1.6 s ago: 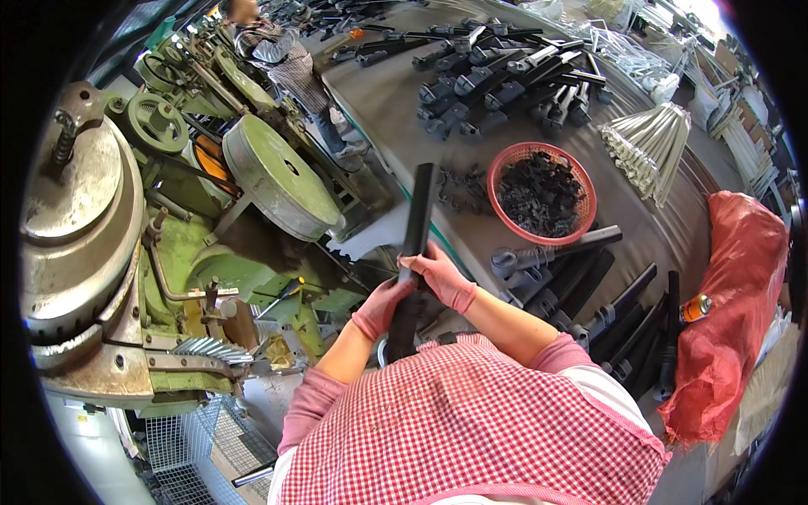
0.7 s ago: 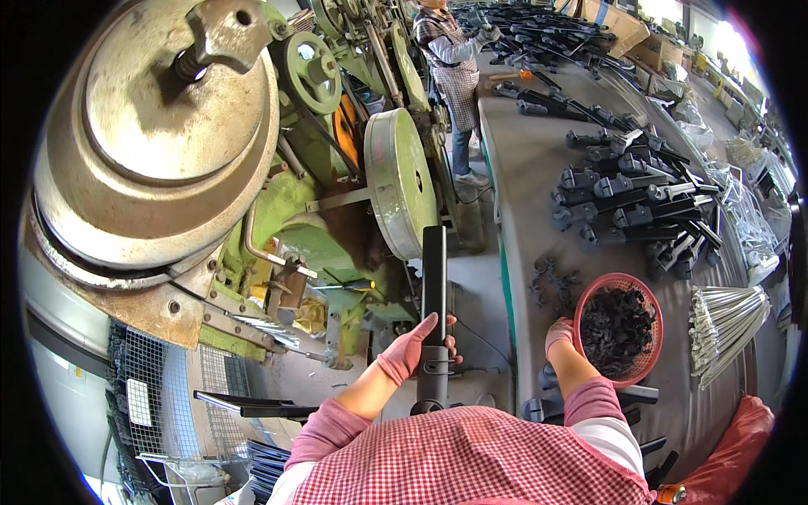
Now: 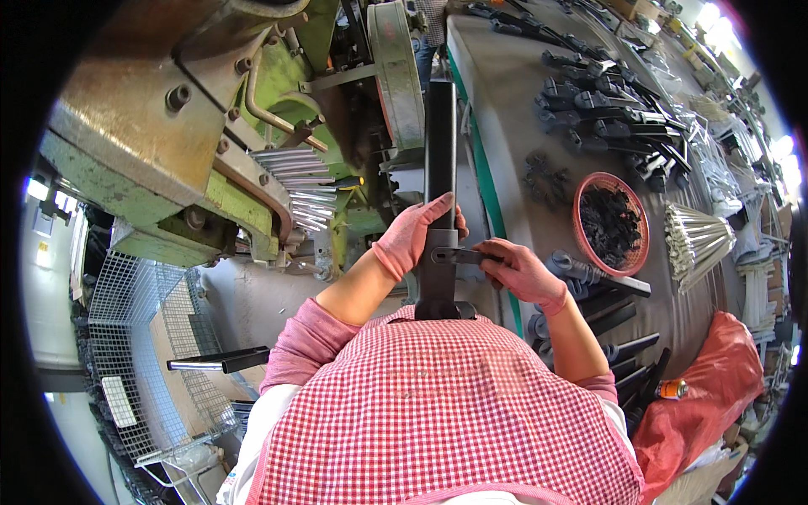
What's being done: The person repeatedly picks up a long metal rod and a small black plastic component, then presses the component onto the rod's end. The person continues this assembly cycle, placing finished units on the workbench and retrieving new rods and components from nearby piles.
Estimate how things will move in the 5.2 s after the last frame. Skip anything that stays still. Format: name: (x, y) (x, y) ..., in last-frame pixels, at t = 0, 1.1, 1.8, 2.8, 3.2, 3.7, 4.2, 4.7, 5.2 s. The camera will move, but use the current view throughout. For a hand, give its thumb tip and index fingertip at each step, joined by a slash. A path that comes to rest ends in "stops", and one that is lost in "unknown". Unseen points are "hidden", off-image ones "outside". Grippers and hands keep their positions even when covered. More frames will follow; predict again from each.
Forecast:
black metal rod with plastic joint: (439, 205) (393, 233) (286, 218) (319, 257) (319, 260) (321, 251) (278, 243) (276, 259) (283, 245)
left hand: (445, 193)/(456, 214) (398, 215)/(407, 226) (176, 316)/(177, 312) (118, 386)/(111, 387) (153, 370)/(149, 362) (255, 234)/(279, 224) (266, 226)/(287, 228) (272, 253)/(286, 252) (282, 221)/(286, 223)
right hand: (483, 264)/(473, 255) (424, 281)/(430, 260) (323, 237)/(326, 240) (284, 261)/(291, 248) (284, 259)/(291, 245) (291, 246)/(295, 230) (297, 255)/(299, 242) (317, 271)/(313, 232) (316, 278)/(316, 240)

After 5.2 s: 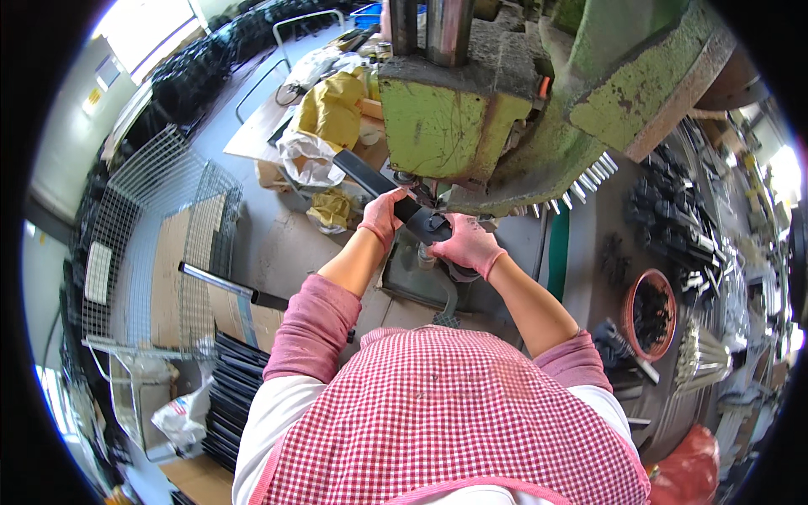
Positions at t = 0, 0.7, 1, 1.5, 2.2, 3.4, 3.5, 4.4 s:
black metal rod with plastic joint: (401, 208) (393, 190) (441, 242) (537, 293) (598, 300) hidden hidden hidden
black metal rod with plastic joint: hidden hidden hidden (619, 424) (619, 424) (610, 425) (621, 418) (578, 260)
left hand: (404, 187)/(407, 191) (411, 184)/(415, 192) (358, 187)/(375, 196) (543, 273)/(546, 282) (577, 305)/(571, 308) (524, 310)/(525, 317) (534, 313)/(535, 319) (564, 227)/(572, 255)
right hand: (433, 253)/(440, 221) (430, 254)/(431, 225) (445, 249)/(464, 237) (547, 353)/(550, 337) (597, 335)/(591, 335) (599, 417)/(606, 428) (615, 406)/(614, 409) (601, 285)/(601, 282)

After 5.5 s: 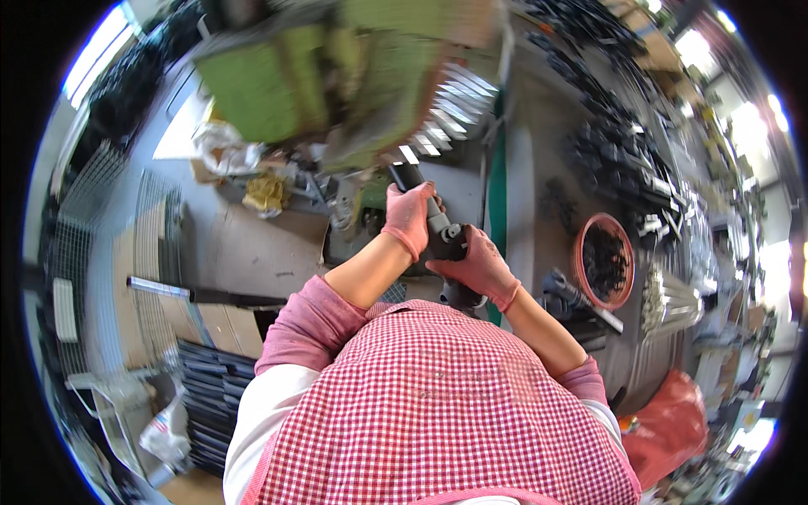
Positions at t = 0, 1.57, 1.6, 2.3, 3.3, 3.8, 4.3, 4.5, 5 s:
black metal rod with plastic joint: (436, 227) (334, 161) (335, 160) (316, 168) (307, 179) (358, 208) (573, 171) (629, 120) hidden
left hand: (430, 182)/(418, 182) (334, 142)/(354, 154) (337, 142)/(356, 152) (325, 147)/(335, 159) (311, 158)/(320, 168) (279, 141)/(294, 143) (291, 306)/(287, 312) (323, 293)/(320, 298) (372, 286)/(369, 283)
right hand: (434, 263)/(457, 237) (353, 177)/(353, 187) (354, 177)/(353, 187) (334, 195)/(346, 187) (339, 218)/(356, 192) (361, 216)/(381, 199) (562, 183)/(558, 179) (601, 195)/(609, 196) (554, 348)/(565, 359)

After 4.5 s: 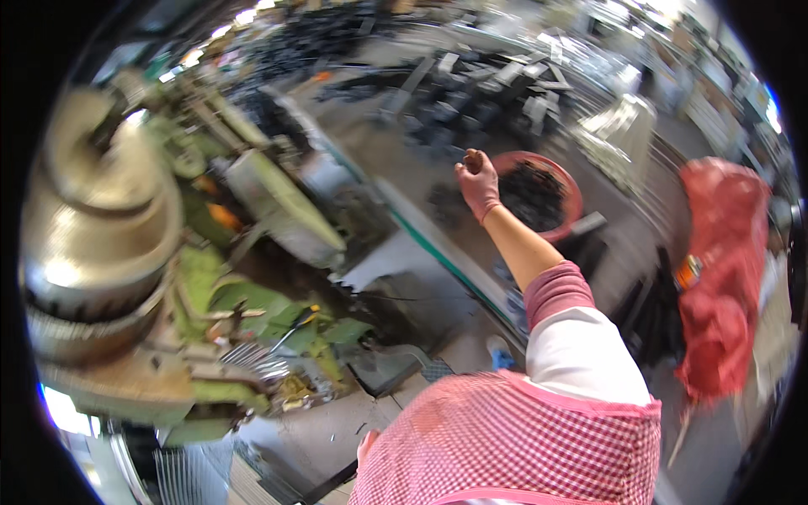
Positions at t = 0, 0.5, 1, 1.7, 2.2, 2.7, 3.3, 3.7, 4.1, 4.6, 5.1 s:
black metal rod with plastic joint: hidden (572, 293) (574, 263) (367, 290) (368, 319) (362, 307) (363, 325) (338, 366) (272, 379) (283, 392) (282, 387)
small black plastic clip: hidden hidden hidden hidden hidden (423, 287) (397, 335) (341, 355) hidden hidden hidden
left hand: (374, 434)/(375, 439) (395, 403)/(392, 403) (467, 298)/(472, 297) (377, 298)/(388, 290) (371, 320)/(384, 321) (355, 289)/(370, 298) (351, 304)/(363, 310) (302, 370)/(318, 360) (265, 385)/(273, 377) (281, 390)/(287, 391) (272, 382)/(280, 384)
right hand: (460, 167)/(468, 157) (570, 295)/(589, 290) (562, 256)/(574, 251) (454, 237)/(461, 227) (459, 241)/(468, 235) (436, 285)/(426, 284) (399, 331)/(403, 325) (348, 382)/(346, 361) (296, 378)/(302, 374) (316, 402)/(307, 374) (322, 401)/(312, 375)

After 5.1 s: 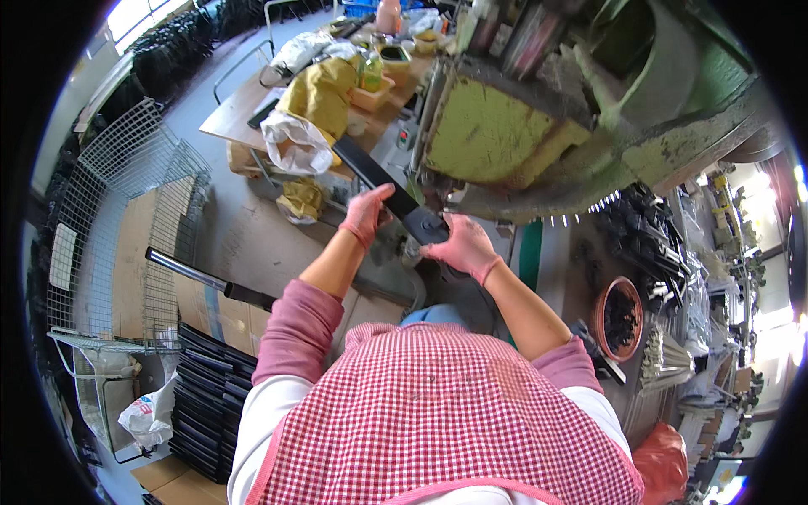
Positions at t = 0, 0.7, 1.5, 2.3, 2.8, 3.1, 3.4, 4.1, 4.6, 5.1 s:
black metal rod with plastic joint: (398, 199) (463, 239) hidden hidden hidden hidden hidden hidden hidden hidden
black metal rod with plastic joint: hidden hidden hidden (576, 445) (579, 275) (572, 231) (549, 242) (554, 260) (482, 252) (420, 190)
small black plastic clip: hidden hidden hidden hidden hidden (571, 257) (560, 263) (546, 296) (494, 258) hidden
left hand: (389, 184)/(391, 193) (378, 171)/(381, 181) (385, 300)/(388, 307) (523, 311)/(517, 314) (585, 277)/(581, 280) (574, 250)/(572, 244) (560, 240)/(555, 245) (563, 254)/(558, 256) (466, 222)/(467, 222) (406, 207)/(416, 207)
right hand: (425, 252)/(438, 226) (461, 270)/(474, 260) (611, 393)/(616, 400) (579, 443)/(579, 446) (599, 275)/(591, 274) (565, 258)/(571, 264) (561, 269)/(557, 265) (561, 297)/(553, 300) (486, 282)/(491, 267) (442, 219)/(439, 217)

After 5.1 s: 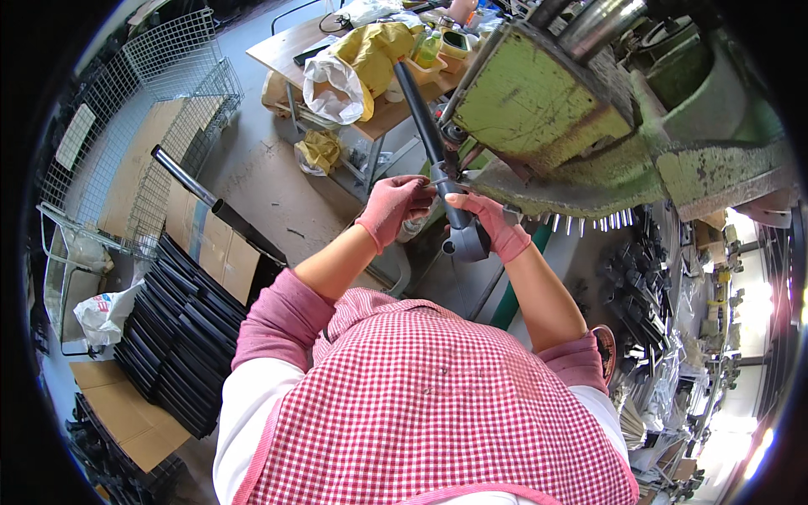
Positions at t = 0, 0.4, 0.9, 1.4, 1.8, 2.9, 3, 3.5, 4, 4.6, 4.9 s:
black metal rod with plastic joint: (438, 164) (416, 169) (415, 173) (431, 206) (511, 302) hidden hidden hidden hidden hidden hidden
black metal rod with plastic joint: hidden hidden hidden hidden hidden (501, 482) (524, 467) (557, 282) (509, 270) (504, 272) (516, 277)
small black plastic clip: hidden hidden hidden hidden hidden hidden hidden hidden hidden (560, 281) (616, 244)
left hand: (419, 175)/(429, 180) (423, 176)/(422, 191) (419, 156)/(418, 162) (409, 133)/(417, 135) (331, 190)/(328, 202) (480, 299)/(474, 301) (513, 322)/(507, 324) (574, 275)/(570, 281) (509, 280)/(512, 283) (506, 280)/(508, 284) (519, 256)/(523, 284)
right hand: (451, 198)/(448, 198) (422, 218)/(442, 200) (422, 222)/(445, 205) (418, 207)/(433, 202) (498, 320)/(498, 324) (501, 473)/(498, 476) (528, 459)/(528, 459) (553, 316)/(556, 316) (553, 283)/(564, 287) (546, 284)/(553, 285) (615, 246)/(614, 242)

